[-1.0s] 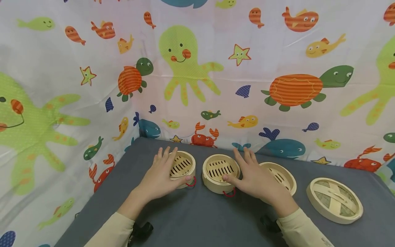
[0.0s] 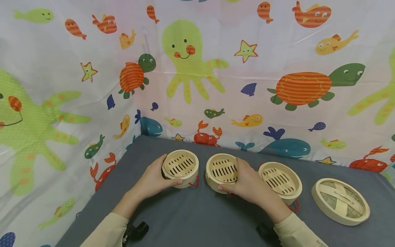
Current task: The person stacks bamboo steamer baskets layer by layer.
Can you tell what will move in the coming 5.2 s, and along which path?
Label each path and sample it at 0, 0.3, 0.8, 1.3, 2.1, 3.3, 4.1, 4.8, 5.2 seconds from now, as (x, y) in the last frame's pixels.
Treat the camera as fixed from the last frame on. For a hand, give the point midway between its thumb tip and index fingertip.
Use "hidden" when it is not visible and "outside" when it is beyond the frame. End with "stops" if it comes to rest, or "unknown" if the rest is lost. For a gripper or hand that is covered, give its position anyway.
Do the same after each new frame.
bamboo steamer basket with red loop: (223, 173) (222, 173) (223, 173) (223, 173) (227, 162) (209, 143) (194, 143) (182, 150) (179, 154)
right hand: (228, 170) (228, 170) (228, 169) (228, 170) (232, 159) (211, 142) (195, 142) (187, 148) (182, 152)

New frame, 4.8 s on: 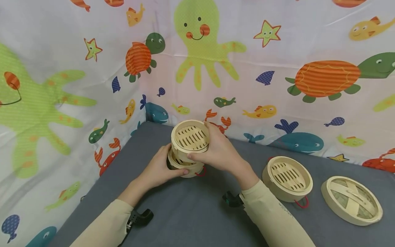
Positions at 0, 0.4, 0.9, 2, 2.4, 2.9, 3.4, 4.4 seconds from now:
bamboo steamer basket with red loop: (190, 141) (187, 145) (185, 147) stops
right hand: (196, 138) (191, 143) (190, 145) (191, 146) (191, 146) (192, 146) (194, 145) (233, 153)

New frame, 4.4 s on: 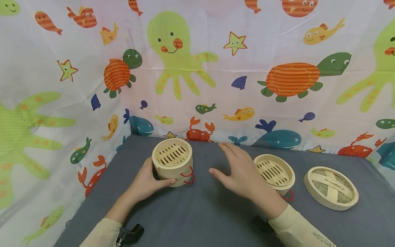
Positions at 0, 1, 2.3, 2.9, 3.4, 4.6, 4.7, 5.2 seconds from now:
bamboo steamer basket with red loop: (273, 176) (273, 176) (270, 175) (270, 176) (270, 175) (255, 168) (254, 167) (243, 164)
right hand: (216, 156) (254, 163) (275, 168) (276, 168) (275, 169) (262, 162) (260, 161) (248, 157)

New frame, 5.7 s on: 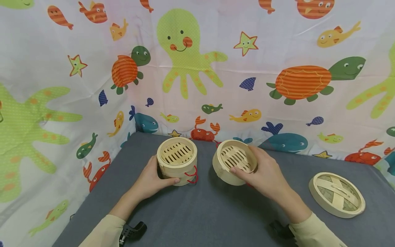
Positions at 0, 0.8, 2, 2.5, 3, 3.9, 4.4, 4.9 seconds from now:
bamboo steamer basket with red loop: (235, 162) (216, 149) (190, 142) (181, 143) (176, 144) stops
right hand: (238, 156) (221, 142) (192, 137) (185, 136) (180, 137) (179, 138) (187, 138) (203, 146)

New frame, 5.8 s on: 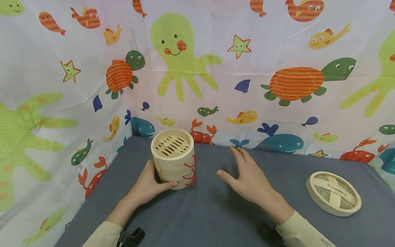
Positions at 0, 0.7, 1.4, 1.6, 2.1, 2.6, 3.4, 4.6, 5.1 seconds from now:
woven bamboo steamer lid: (334, 193) (334, 193) (334, 193) (334, 193) (334, 193) (334, 193) (333, 192) (320, 187) (307, 183)
right hand: (226, 158) (248, 165) (276, 172) (284, 174) (310, 181) (329, 185) (331, 193) (318, 187) (305, 184)

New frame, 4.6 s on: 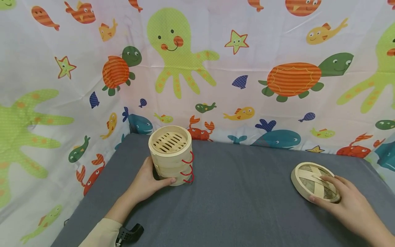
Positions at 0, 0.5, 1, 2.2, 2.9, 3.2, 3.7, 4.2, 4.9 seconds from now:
woven bamboo steamer lid: (316, 183) (304, 179) (284, 174) (255, 164) (239, 155) (233, 151) (221, 139) (212, 129) (192, 130)
right hand: (315, 183) (302, 179) (282, 176) (255, 166) (240, 157) (234, 153) (224, 142) (215, 133) (195, 133)

